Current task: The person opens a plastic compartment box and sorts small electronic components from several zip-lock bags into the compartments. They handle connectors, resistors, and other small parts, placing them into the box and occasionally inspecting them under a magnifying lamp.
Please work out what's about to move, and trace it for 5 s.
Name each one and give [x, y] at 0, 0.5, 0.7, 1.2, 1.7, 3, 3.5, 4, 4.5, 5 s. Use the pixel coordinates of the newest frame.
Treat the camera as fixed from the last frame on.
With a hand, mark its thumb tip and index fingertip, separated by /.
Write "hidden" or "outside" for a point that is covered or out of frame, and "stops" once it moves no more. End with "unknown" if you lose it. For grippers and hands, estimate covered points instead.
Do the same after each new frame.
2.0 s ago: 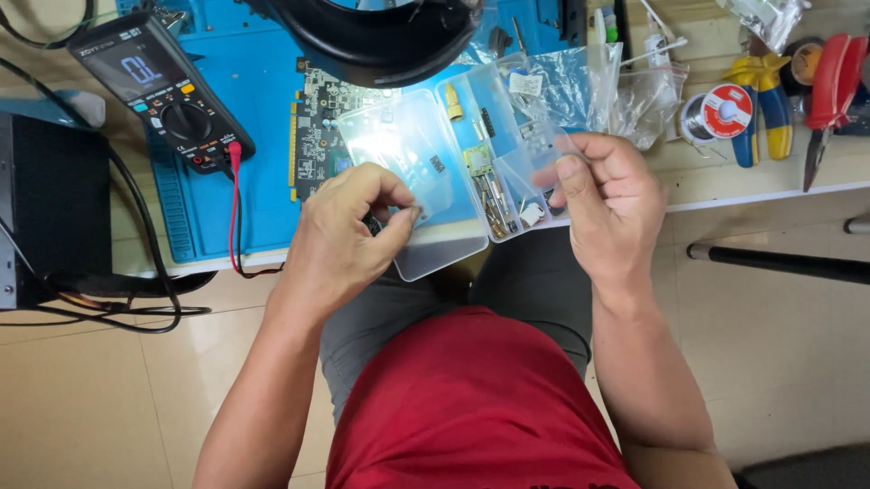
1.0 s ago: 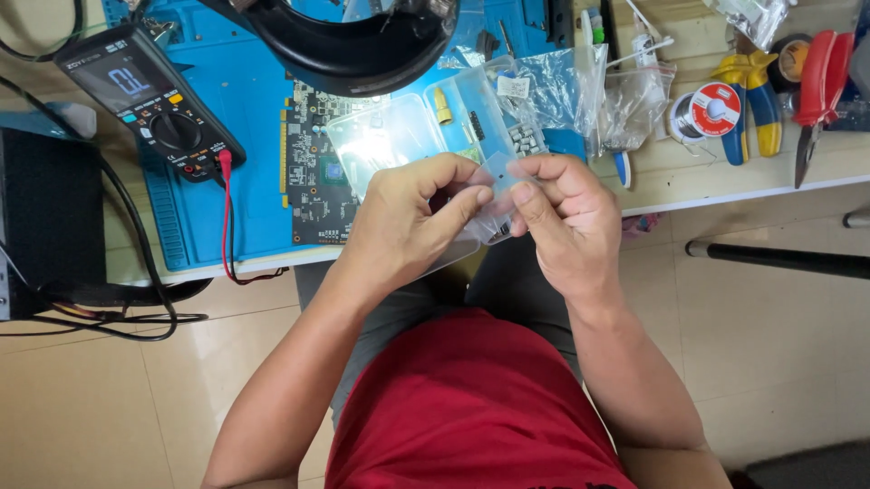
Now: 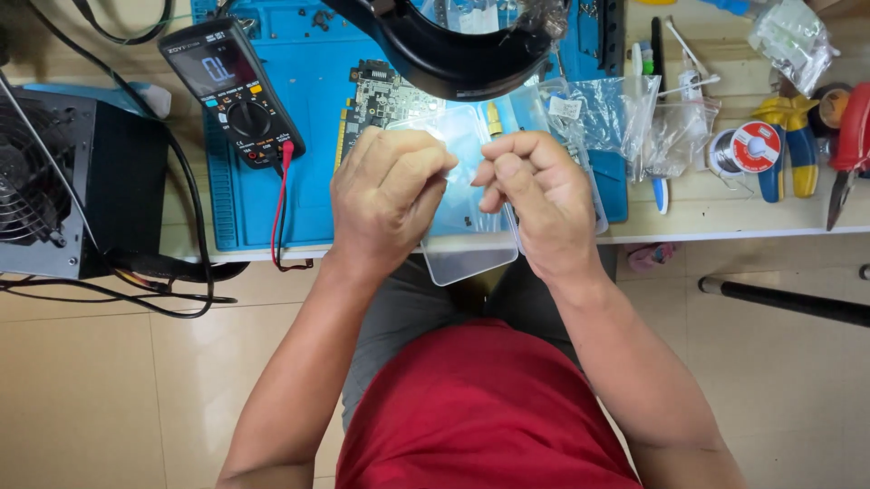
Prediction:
labelled zip bag with blue parts: [587, 114] [587, 114] [587, 114] [587, 114] [587, 114] [573, 219] [532, 227] [544, 196] [501, 149] [535, 46]
left hand: [439, 151]/[454, 159] [432, 144]/[442, 163] [433, 141]/[438, 160] [440, 137]/[445, 153] [477, 108]/[450, 106] [567, 261]/[550, 196] [523, 240]/[521, 207] [506, 231]/[507, 187] [478, 173]/[476, 152] [495, 68]/[479, 21]
right hand: [505, 159]/[490, 153] [470, 153]/[483, 127] [470, 154]/[485, 126] [477, 152]/[491, 127] [603, 212]/[603, 208] [602, 224]/[622, 218] [580, 211]/[575, 213] [613, 166]/[593, 179] [635, 193]/[627, 184] [665, 181]/[672, 159]

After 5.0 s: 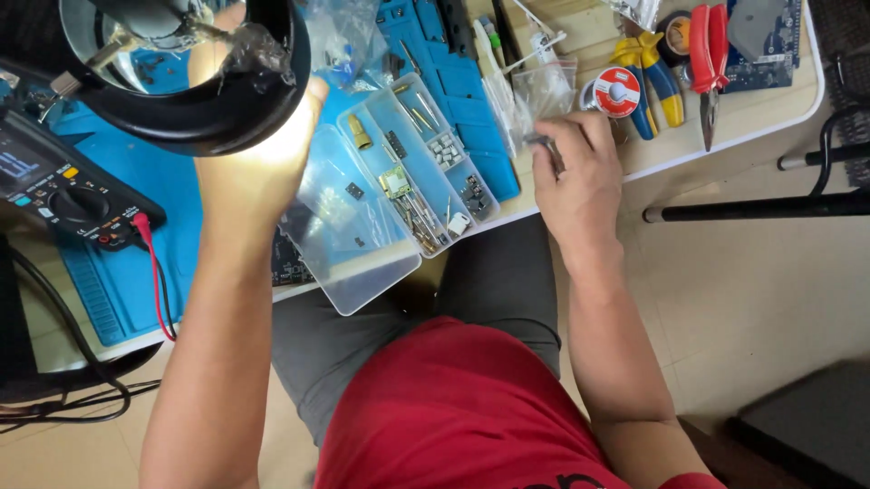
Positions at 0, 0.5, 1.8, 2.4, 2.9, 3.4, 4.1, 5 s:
crumpled zip bag with metal parts: [546, 98] [536, 106] [373, 69] [346, 54] [346, 54] hidden hidden hidden
narrow zip bag with black parts: [503, 109] hidden [507, 118] [499, 116] [462, 139] [359, 65] [359, 65] hidden
left hand: [313, 83]/[270, 40] [437, 171]/[435, 143] [347, 48]/[344, 66] [432, 138]/[437, 109] [444, 119]/[440, 114] [308, 98]/[287, 75] [312, 202]/[302, 207] [304, 189]/[303, 183]
right hand: [542, 145]/[539, 123] [573, 134]/[574, 122] [513, 157]/[530, 111] [537, 127]/[536, 120] [514, 138]/[513, 128] [502, 183]/[500, 176] [495, 191]/[496, 184] [365, 217]/[351, 179]

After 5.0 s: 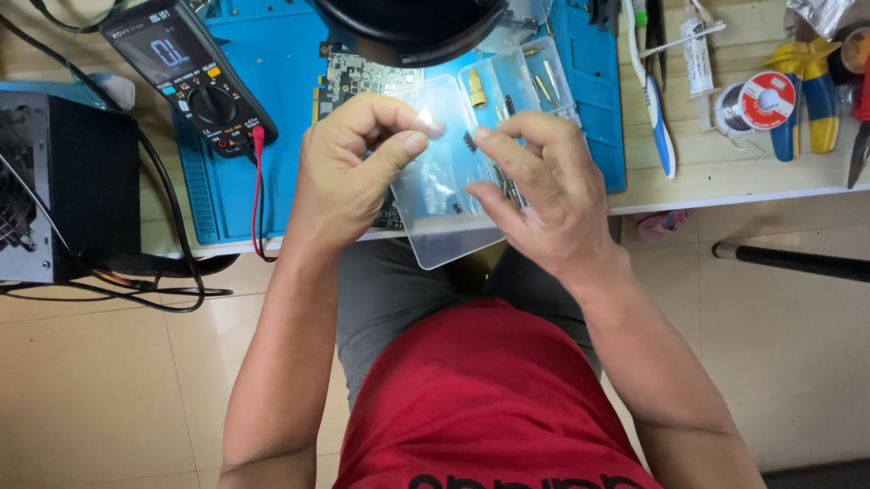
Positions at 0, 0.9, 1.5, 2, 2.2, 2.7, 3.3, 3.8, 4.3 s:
small zip bag with tiny chip: [451, 206] [451, 206] [511, 161] [500, 157] [498, 157] [496, 158] [499, 110] [529, 19] [529, 19]
small clear zip bag for black chip: [446, 156] [420, 126] [431, 146] [431, 146] [431, 146] [431, 146] [431, 146] [431, 146] [459, 115]
small black chip: [469, 140] [428, 108] [452, 137] [452, 137] [452, 137] [452, 137] [452, 137] [452, 137] [478, 104]
left hand: [427, 131]/[426, 125] [390, 133]/[390, 136] [419, 147]/[412, 118] [454, 155]/[481, 142] [458, 160]/[481, 145] [470, 178]/[476, 147] [475, 126]/[484, 90] [424, 131]/[396, 98] [445, 128]/[437, 135]
right hand: [476, 173]/[480, 129] [467, 195]/[478, 167] [526, 166]/[541, 161] [521, 168]/[540, 163] [519, 166]/[539, 162] [511, 165]/[531, 162] [538, 154]/[568, 114] [528, 192]/[521, 187] [500, 177]/[506, 140]

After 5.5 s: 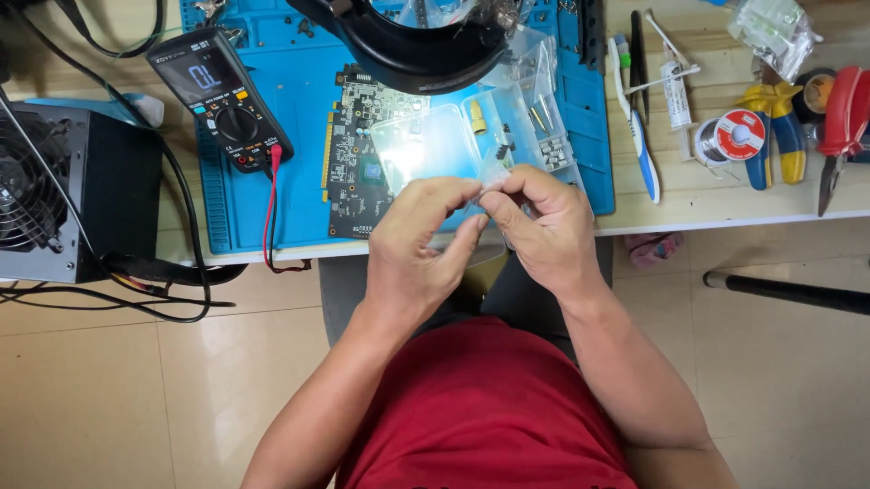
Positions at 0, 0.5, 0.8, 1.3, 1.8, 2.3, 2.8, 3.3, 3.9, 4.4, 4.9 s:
small clear zip bag for black chip: [495, 170] [489, 182] [491, 175] [490, 170] [488, 176] [480, 183] [491, 208] [501, 190] [516, 180] [505, 182] [498, 176]
small black chip: [502, 152] [500, 153] [499, 154] [490, 146] [493, 158] hidden hidden hidden [447, 190] [437, 186] [435, 191]
left hand: [486, 213]/[484, 189] [475, 214]/[473, 190] [477, 210]/[477, 188] [471, 205]/[479, 190] [462, 206]/[471, 211] [459, 208]/[466, 220] [483, 228]/[487, 236] [466, 212]/[464, 210] [430, 190]/[434, 199] [425, 186]/[430, 197] [420, 187]/[425, 202]
right hand: [487, 193]/[498, 207] [481, 196]/[485, 204] [481, 197]/[484, 203] [486, 194]/[486, 205] [487, 202]/[492, 212] [483, 199]/[485, 202] [482, 191]/[507, 201] [495, 176]/[529, 198] [501, 164]/[541, 179] [528, 185]/[519, 181] [489, 188]/[504, 206]

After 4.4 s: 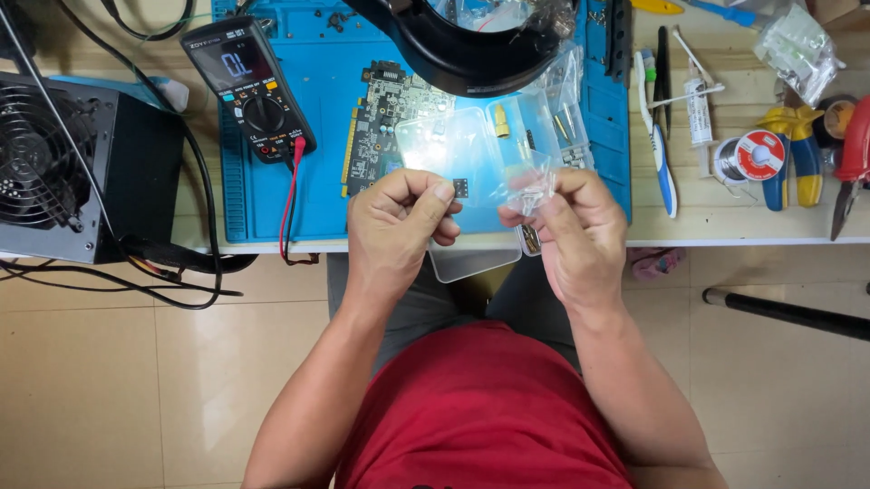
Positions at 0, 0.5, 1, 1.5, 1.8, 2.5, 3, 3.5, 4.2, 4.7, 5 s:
small clear zip bag for black chip: [527, 187] [521, 182] [489, 185] [487, 180] [473, 178] [460, 189] [469, 163] [471, 150] [587, 157] [579, 150] [579, 150]
small black chip: [459, 187] [458, 192] [463, 184] [468, 177] [468, 178] [469, 189] [474, 170] hidden hidden hidden hidden
left hand: [449, 187]/[452, 198] [444, 188]/[448, 203] [450, 188]/[448, 203] [432, 185]/[433, 194] [428, 173]/[430, 186] [482, 178]/[480, 189] [461, 148]/[462, 174] [450, 169]/[460, 152] [507, 155]/[510, 153] [481, 146]/[467, 141] [471, 134]/[465, 154]
right hand: [553, 191]/[542, 187] [512, 192]/[525, 211] [506, 188]/[507, 199] [509, 183]/[518, 182] [500, 189]/[507, 187] [487, 184]/[494, 191] [487, 168]/[485, 176] [488, 171]/[473, 171] [570, 175]/[594, 138] [552, 188]/[589, 144] [543, 210]/[560, 180]

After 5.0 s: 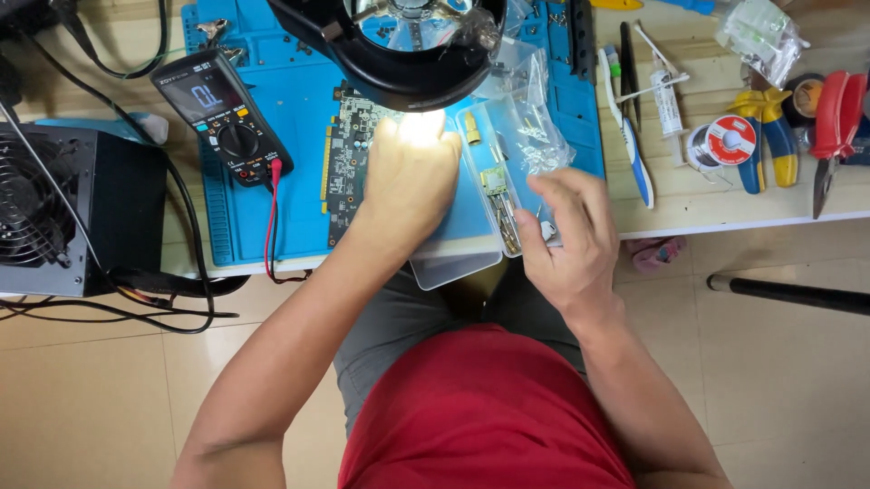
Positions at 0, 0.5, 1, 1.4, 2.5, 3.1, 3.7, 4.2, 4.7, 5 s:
clear plastic compartment box: [478, 183] [478, 183] [478, 183] [490, 183] [541, 181] stops
graphics card: [356, 160] [356, 160] [356, 160] [356, 160] [362, 170] [346, 210] [344, 185] [337, 182] [326, 181] [323, 177]
small black chip: hidden hidden hidden [516, 168] [516, 168] [516, 168] [517, 184] [513, 192] stops
left hand: [442, 143]/[438, 163] [445, 152]/[433, 158] [444, 156]/[436, 167] [399, 161]/[394, 166] [394, 244]/[320, 157] [382, 286]/[314, 209] [384, 259]/[307, 193] [388, 251]/[328, 204] [372, 261]/[280, 209] [374, 262]/[271, 199]
right hand: [513, 213]/[526, 182] [534, 191]/[543, 153] [457, 289]/[470, 238] [497, 253]/[487, 240] [538, 298]/[552, 242] [533, 211]/[533, 194] [514, 187]/[515, 173] [522, 195]/[524, 194] [509, 211]/[516, 191] [509, 212]/[514, 191]

